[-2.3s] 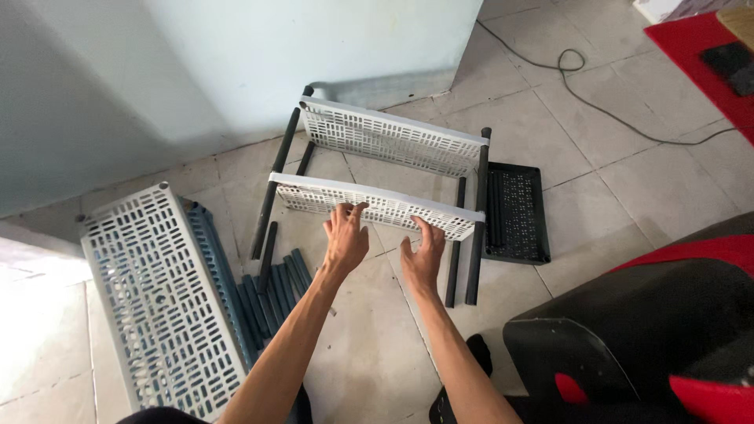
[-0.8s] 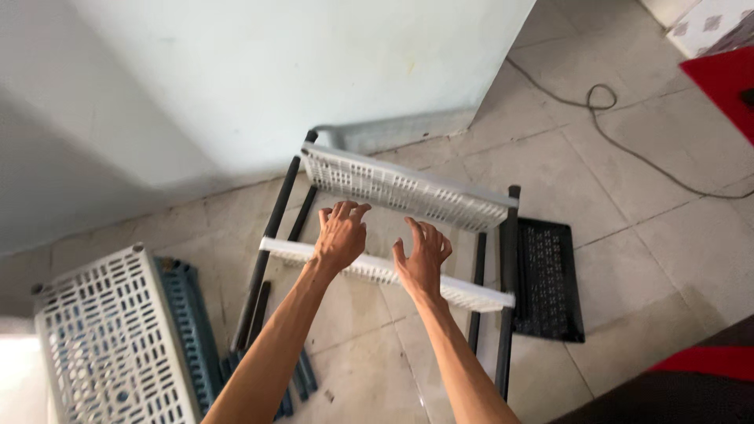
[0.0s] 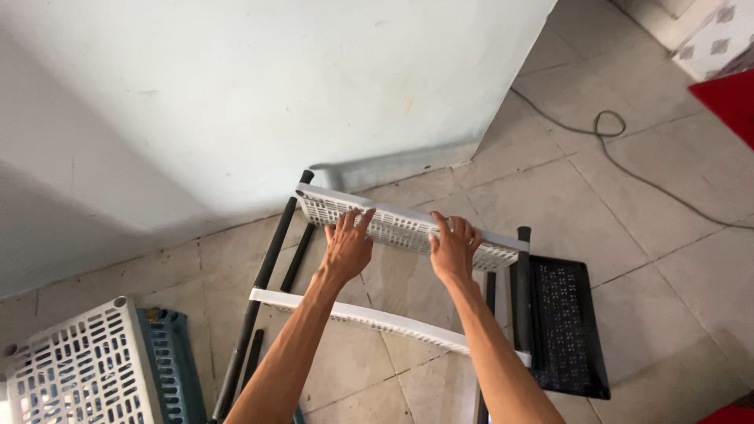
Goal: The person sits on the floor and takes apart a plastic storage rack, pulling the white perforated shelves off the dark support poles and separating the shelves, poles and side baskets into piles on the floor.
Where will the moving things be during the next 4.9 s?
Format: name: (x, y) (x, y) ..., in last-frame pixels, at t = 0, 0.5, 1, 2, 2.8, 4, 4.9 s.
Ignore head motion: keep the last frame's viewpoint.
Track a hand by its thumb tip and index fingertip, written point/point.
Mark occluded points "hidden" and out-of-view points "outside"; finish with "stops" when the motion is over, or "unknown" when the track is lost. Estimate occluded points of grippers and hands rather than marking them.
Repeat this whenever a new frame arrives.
white perforated shelf with poles: (386, 322) (386, 322) (386, 322) (386, 322) (386, 322) (374, 333) (379, 331)
white perforated base shelf with feet: (408, 228) (403, 238) (407, 245) (416, 243) (419, 243) (422, 242) (429, 244)
dark support pole: (236, 359) (236, 359) hidden hidden hidden (252, 394) (252, 396)
left hand: (368, 241)/(370, 209) (341, 243)/(343, 211) (295, 235)/(299, 212) (280, 247)/(276, 227) (280, 251)/(277, 232) (274, 332)/(262, 264) (270, 330)/(265, 268)
right hand: (431, 239)/(435, 216) (439, 240)/(430, 225) (428, 240)/(426, 228) (313, 232)/(303, 209) (318, 226)/(300, 212) (316, 226)/(296, 211) (321, 226)/(304, 214)

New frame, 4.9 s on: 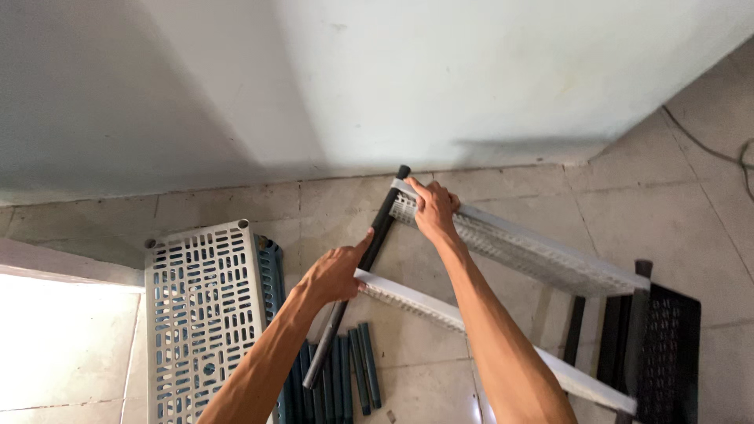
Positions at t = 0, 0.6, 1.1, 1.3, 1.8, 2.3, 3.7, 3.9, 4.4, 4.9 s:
white perforated shelf with poles: (459, 320) (468, 332) (461, 325) (461, 327) (461, 340) (439, 339) (399, 376) (380, 366) (341, 379) (309, 378)
white perforated base shelf with feet: (516, 243) (479, 242) stops
dark support pole: (324, 344) (314, 338) (319, 336) (319, 336) (310, 323) (281, 295) (230, 300) (219, 263) (174, 249) (124, 292)
left hand: (359, 291)/(365, 228) (358, 288)/(364, 227) (404, 316)/(420, 289) (407, 307)/(425, 294) (415, 325)/(417, 296) (402, 359)/(379, 328) (360, 360)/(364, 349) (348, 352)/(337, 342) (312, 377)/(302, 346) (284, 391)/(288, 354)
right hand: (421, 199)/(407, 182) (453, 265)/(457, 238) (514, 362)/(527, 337) (517, 364)/(526, 346) (519, 365)/(524, 352) (525, 376)/(531, 360) outside/(498, 422) outside outside/(424, 415) (386, 402)/(398, 385)

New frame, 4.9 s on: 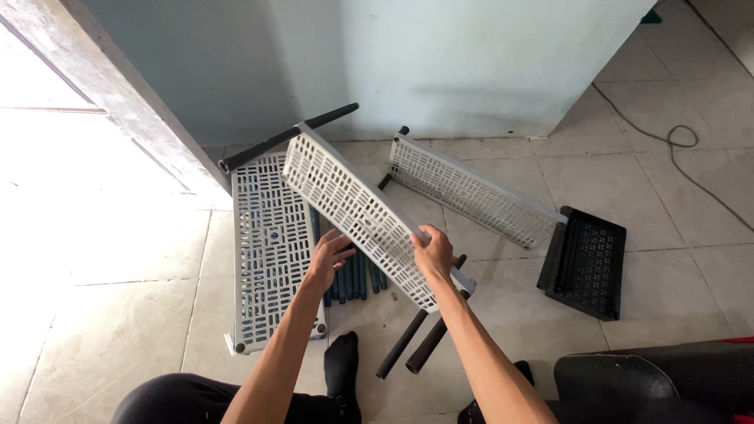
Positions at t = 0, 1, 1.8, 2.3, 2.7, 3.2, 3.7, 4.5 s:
white perforated shelf with poles: (363, 219) (388, 223) (395, 230) stops
white perforated base shelf with feet: (471, 194) (471, 194) (471, 194) (471, 194) (462, 200) (482, 197) (480, 191) (466, 226)
dark support pole: (259, 148) (304, 176) (296, 189) stops
left hand: (343, 237)/(339, 230) (387, 235)/(372, 225) (421, 221)/(414, 206) (449, 204)/(442, 192) (441, 206)/(436, 195) (438, 210)/(432, 199) (440, 210)/(433, 202) (441, 218)/(424, 211)
right hand: (412, 235)/(419, 230) (417, 251)/(422, 247) (432, 247)/(439, 236) (475, 210)/(486, 189) (498, 198)/(508, 178) (514, 198)/(519, 191) (522, 203)/(526, 200) (511, 231)/(508, 230)

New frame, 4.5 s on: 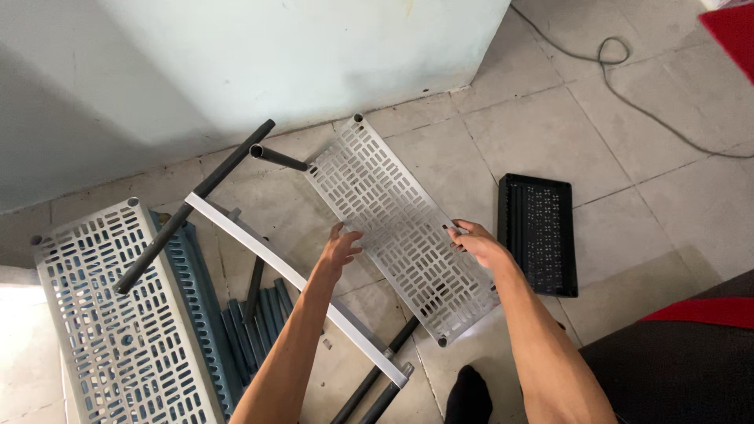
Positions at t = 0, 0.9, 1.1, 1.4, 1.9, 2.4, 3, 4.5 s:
white perforated shelf with poles: (295, 280) (295, 280) (295, 280) (295, 280) (307, 280) (289, 286) (290, 268) (340, 251)
white perforated base shelf with feet: (398, 226) (396, 237) (392, 239) (398, 255) stops
left hand: (360, 235)/(342, 223) (362, 242)/(339, 233) (363, 237)/(347, 228) (349, 232)/(350, 221) (269, 267)/(272, 253) (256, 298)/(261, 284) (258, 295)/(256, 284) (326, 253)/(313, 246)
right hand: (447, 231)/(445, 226) (442, 234)/(442, 228) (432, 229)/(435, 220) (380, 245)/(380, 242) (328, 313)/(337, 290) (323, 311)/(331, 283) (333, 301)/(342, 271) (395, 344)/(404, 275)

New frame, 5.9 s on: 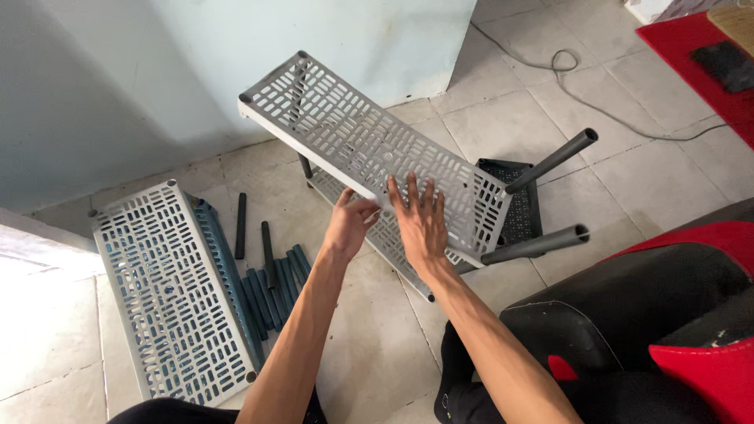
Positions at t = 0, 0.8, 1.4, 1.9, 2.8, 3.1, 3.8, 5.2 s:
white perforated shelf with poles: (379, 159) (379, 148) (379, 156) (372, 152) (382, 167) (387, 170) (388, 176) (392, 188)
left hand: (367, 203)/(362, 185) (365, 231)/(353, 228) (363, 251)/(354, 252) (376, 255)/(373, 251) (238, 150)/(231, 148) (253, 161)/(258, 171) (266, 169)/(269, 172) (268, 197)/(270, 197)
right hand: (408, 215)/(392, 178) (421, 209)/(401, 173) (422, 209)/(397, 177) (422, 202)/(396, 173) (432, 207)/(400, 183) (435, 210)/(400, 186) (430, 210)/(398, 190) (438, 219)/(401, 200)

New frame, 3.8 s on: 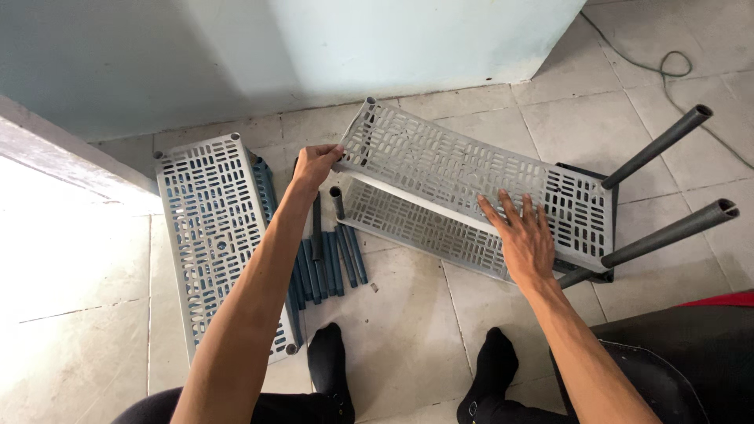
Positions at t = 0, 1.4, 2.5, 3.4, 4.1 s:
white perforated shelf with poles: (471, 179) (473, 193) (462, 195) (455, 192) (451, 192)
left hand: (341, 147)/(341, 149) (338, 177)/(338, 176) (415, 235)/(455, 204) (411, 225)/(451, 197) (411, 225)/(453, 200)
right hand: (511, 226)/(481, 198) (516, 237)/(482, 209) (498, 247)/(481, 212) (549, 278)/(592, 271) (558, 276)/(574, 266)

